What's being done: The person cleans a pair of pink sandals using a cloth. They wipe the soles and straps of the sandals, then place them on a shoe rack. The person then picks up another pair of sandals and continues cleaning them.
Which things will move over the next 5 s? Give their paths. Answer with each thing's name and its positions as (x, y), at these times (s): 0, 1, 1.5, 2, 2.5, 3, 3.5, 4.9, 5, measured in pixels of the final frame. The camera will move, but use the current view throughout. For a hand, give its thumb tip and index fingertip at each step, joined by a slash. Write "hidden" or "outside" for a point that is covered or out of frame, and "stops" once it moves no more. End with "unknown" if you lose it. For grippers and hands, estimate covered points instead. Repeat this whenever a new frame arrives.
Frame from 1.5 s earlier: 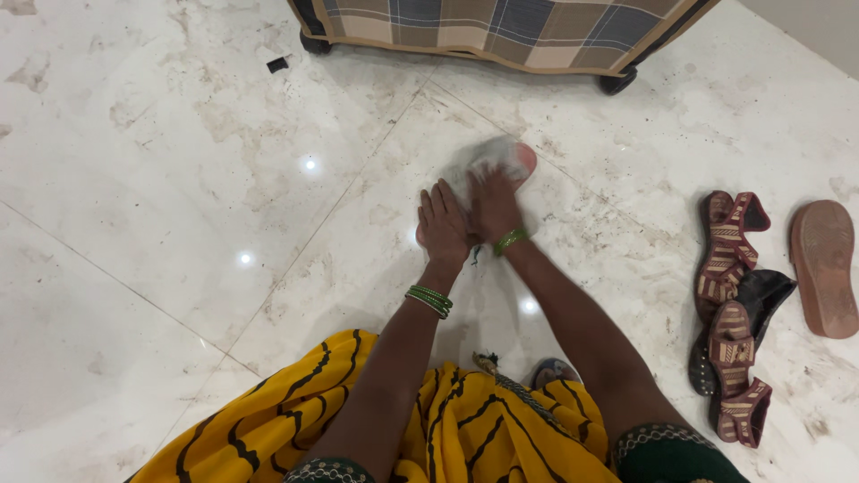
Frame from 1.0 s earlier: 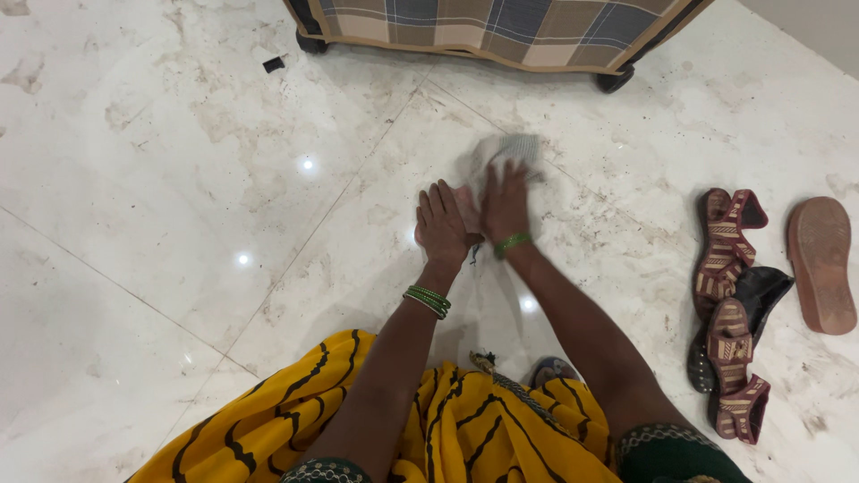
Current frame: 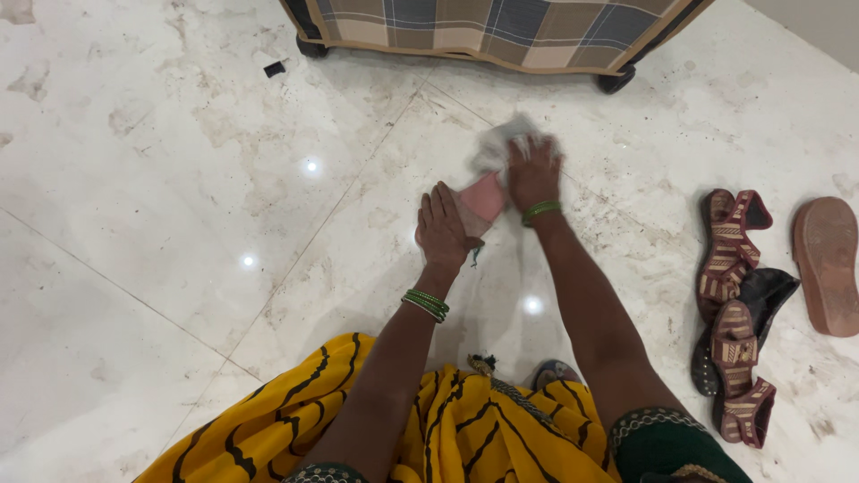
pink slide sandal: (485, 195) (488, 194) (484, 197) (486, 197) (478, 187) (493, 179) (476, 184) (467, 192) (468, 183)
white striped cloth: (510, 144) (509, 183) (519, 151) (516, 153) (500, 218) (470, 197) (480, 193) (563, 163) (545, 162)
left hand: (483, 243)/(439, 185) (483, 228)/(444, 186) (481, 245)/(441, 189) (483, 246)/(440, 188) (472, 234)/(447, 184) (463, 216)/(465, 213) (461, 211)/(464, 209) (494, 188)/(476, 185) (490, 186)/(472, 183)
right hand: (508, 168)/(512, 141) (489, 213)/(509, 186) (493, 211)/(508, 168) (517, 171)/(531, 144) (504, 206)/(527, 185) (475, 228)/(481, 199) (490, 233)/(481, 205) (572, 164)/(595, 136) (557, 168)/(575, 138)

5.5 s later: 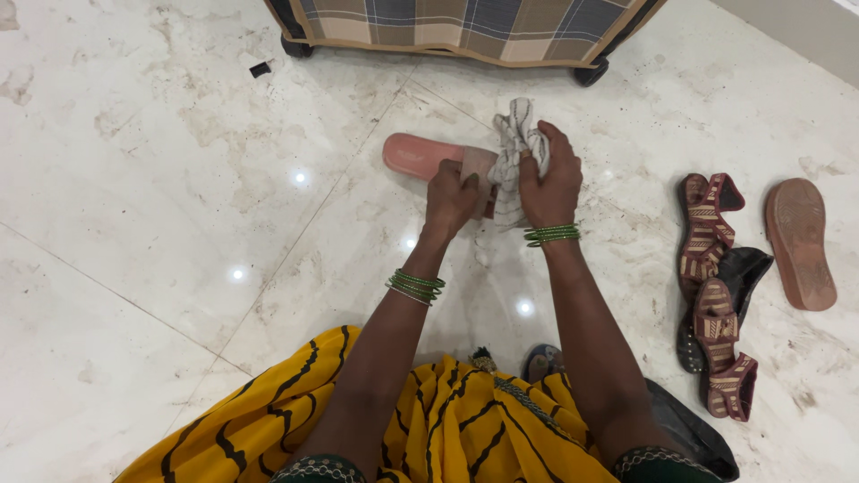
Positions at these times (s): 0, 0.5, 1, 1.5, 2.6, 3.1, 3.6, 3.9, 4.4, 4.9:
pink slide sandal: (452, 165) (435, 181) (433, 175) (463, 166) (432, 150) (470, 166) (476, 167) (461, 145) (440, 102) (453, 107)
white striped cloth: (515, 156) (476, 147) (467, 141) (523, 190) (523, 167) (519, 126) (522, 115) (485, 159) (488, 183) (506, 182)
left hand: (474, 175)/(462, 168) (442, 142)/(469, 148) (431, 142)/(468, 144) (497, 172)/(471, 118) (455, 141)/(463, 129) (479, 145)/(470, 145) (484, 152)/(478, 158) (447, 129)/(454, 129) (443, 114)/(446, 118) (459, 138)/(463, 135)
right hand: (526, 155)/(541, 123) (472, 170)/(468, 135) (468, 157)/(473, 131) (523, 156)/(521, 148) (541, 156)/(545, 143) (542, 130)/(543, 116) (543, 103)/(544, 84) (476, 177)/(499, 145) (490, 194)/(503, 157) (501, 170)/(523, 103)

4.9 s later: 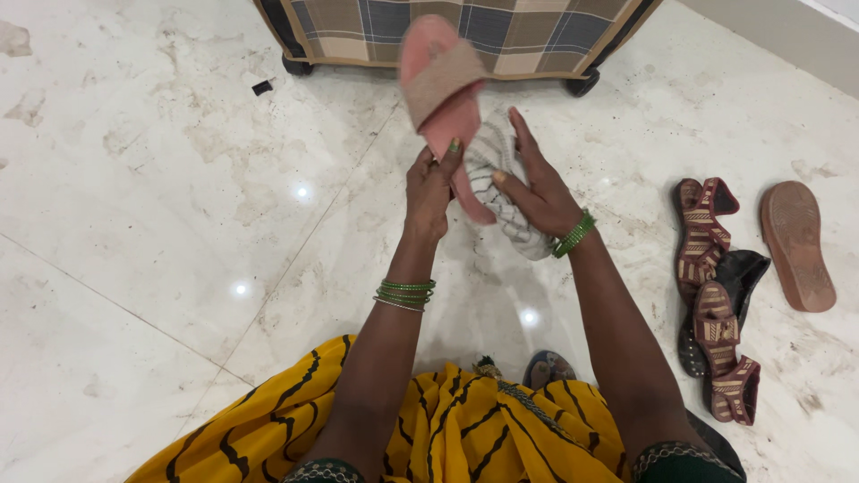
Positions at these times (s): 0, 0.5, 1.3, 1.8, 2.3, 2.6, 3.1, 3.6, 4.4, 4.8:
pink slide sandal: (448, 118) (413, 136) (430, 151) (440, 129) (474, 160) (458, 151) (462, 151) (490, 170) (464, 149) (450, 132)
white striped cloth: (502, 188) (456, 200) (500, 155) (526, 190) (520, 186) (560, 156) (468, 196) (526, 139) (485, 127) (464, 135)
left hand: (455, 147)/(459, 144) (407, 145)/(410, 148) (459, 159)/(450, 151) (463, 150)/(455, 149) (483, 189)/(474, 171) (464, 173)/(448, 146) (421, 147)/(471, 140) (462, 156)/(500, 168) (428, 141)/(472, 146) (408, 134)/(452, 125)
right hand: (496, 176)/(514, 111) (462, 187)/(476, 152) (476, 158)/(537, 134) (516, 145)/(511, 137) (504, 141)/(507, 140) (579, 111)/(567, 97) (478, 186)/(479, 162) (509, 129)/(549, 98) (487, 145)/(491, 120) (458, 176)/(473, 133)

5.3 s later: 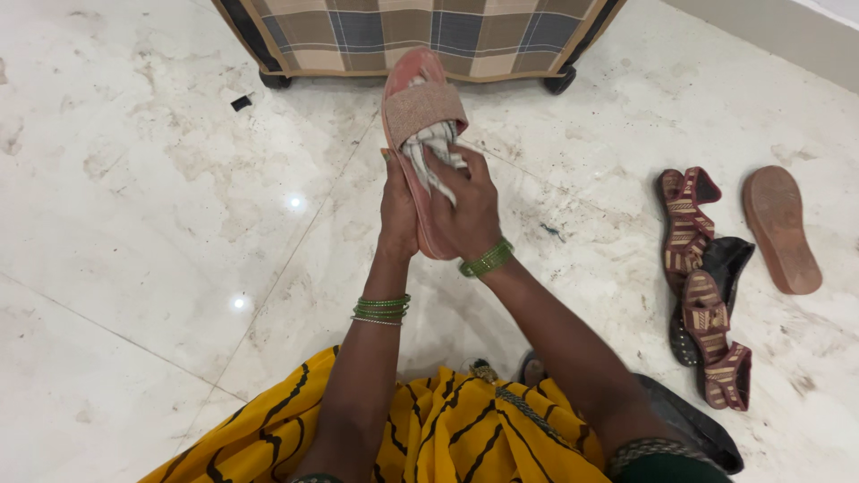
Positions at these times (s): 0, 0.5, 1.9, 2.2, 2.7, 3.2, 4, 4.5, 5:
pink slide sandal: (425, 152) (422, 140) (400, 127) (408, 135) (426, 135) (444, 141) (473, 171) (449, 156) (400, 126)
white striped cloth: (432, 154) (434, 122) (418, 185) (402, 161) (419, 162) (406, 186) (537, 95) (510, 118) (500, 144)
left hand: (384, 156)/(424, 142) (387, 142)/(428, 135) (353, 136)/(407, 127) (365, 149)/(407, 132) (402, 164)/(428, 156) (418, 157)/(447, 155) (430, 160)/(477, 175) (396, 159)/(455, 146) (348, 146)/(397, 119)
right hand: (439, 185)/(429, 149) (430, 149)/(437, 109) (428, 218)/(438, 180) (419, 192)/(421, 149) (409, 186)/(418, 144) (416, 204)/(417, 166) (541, 76)/(532, 72) (532, 112)/(531, 100) (508, 137)/(517, 96)

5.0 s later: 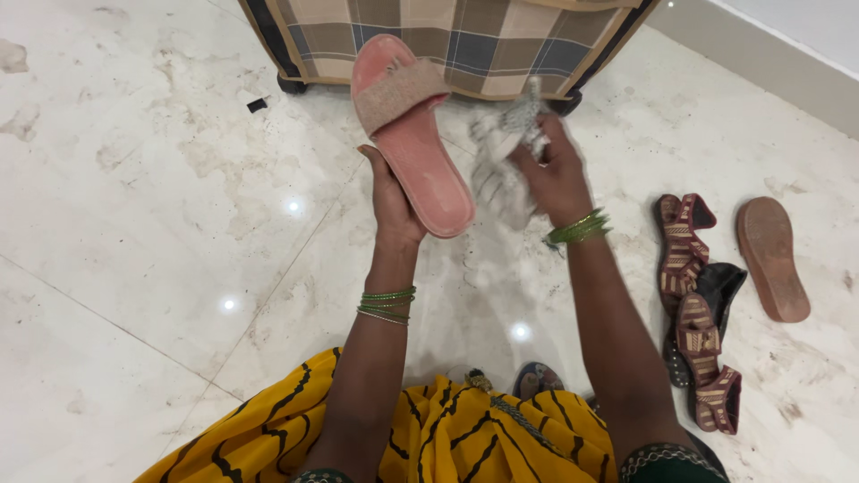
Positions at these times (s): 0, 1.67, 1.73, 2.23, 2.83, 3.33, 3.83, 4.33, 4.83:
pink slide sandal: (772, 259) (772, 259) (772, 259) (772, 259) (772, 259) (772, 259) (772, 259) (766, 268) (742, 265)
white striped cloth: (507, 158) hidden hidden outside outside (629, 134) (751, 158) (797, 246) (771, 246)
left hand: (361, 151)/(409, 128) outside outside outside outside (612, 164)/(601, 144) (654, 227)/(649, 227) (663, 236)/(657, 233) (711, 266)/(704, 270)
right hand: (516, 152)/(527, 114) outside outside outside outside (622, 161)/(645, 135) (739, 169)/(757, 163) (799, 243)/(831, 254) (771, 248)/(783, 263)

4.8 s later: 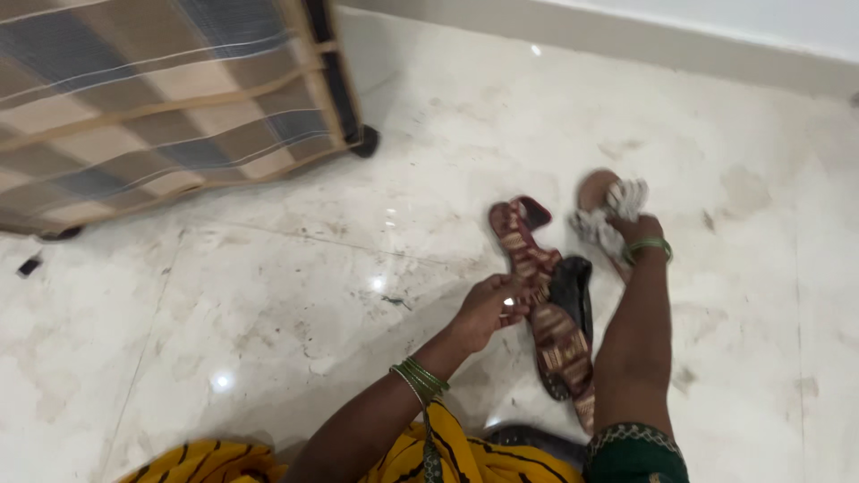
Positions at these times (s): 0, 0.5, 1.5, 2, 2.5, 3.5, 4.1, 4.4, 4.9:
pink slide sandal: (612, 228) (554, 222) (301, 292) (326, 289) (323, 278) (320, 256) (294, 248) (336, 239) (268, 250)
white striped cloth: (608, 215) (532, 258) (309, 273) (279, 316) (265, 305) (230, 314) (237, 328) (241, 287) (313, 303)
left hand: (519, 282)/(521, 284) (464, 285)/(485, 291) (274, 352)/(273, 356) (282, 336)/(289, 337) (246, 344)/(280, 327) (193, 366)/(272, 318) (172, 371)/(242, 317) (209, 359)/(279, 323) (141, 377)/(218, 316)
right hand: (605, 219)/(628, 225) (547, 263)/(558, 223) (305, 275)/(324, 240) (259, 296)/(280, 278) (266, 309)/(267, 277) (244, 338)/(232, 324) (253, 345)/(236, 326) (234, 316)/(226, 301) (315, 298)/(315, 285)

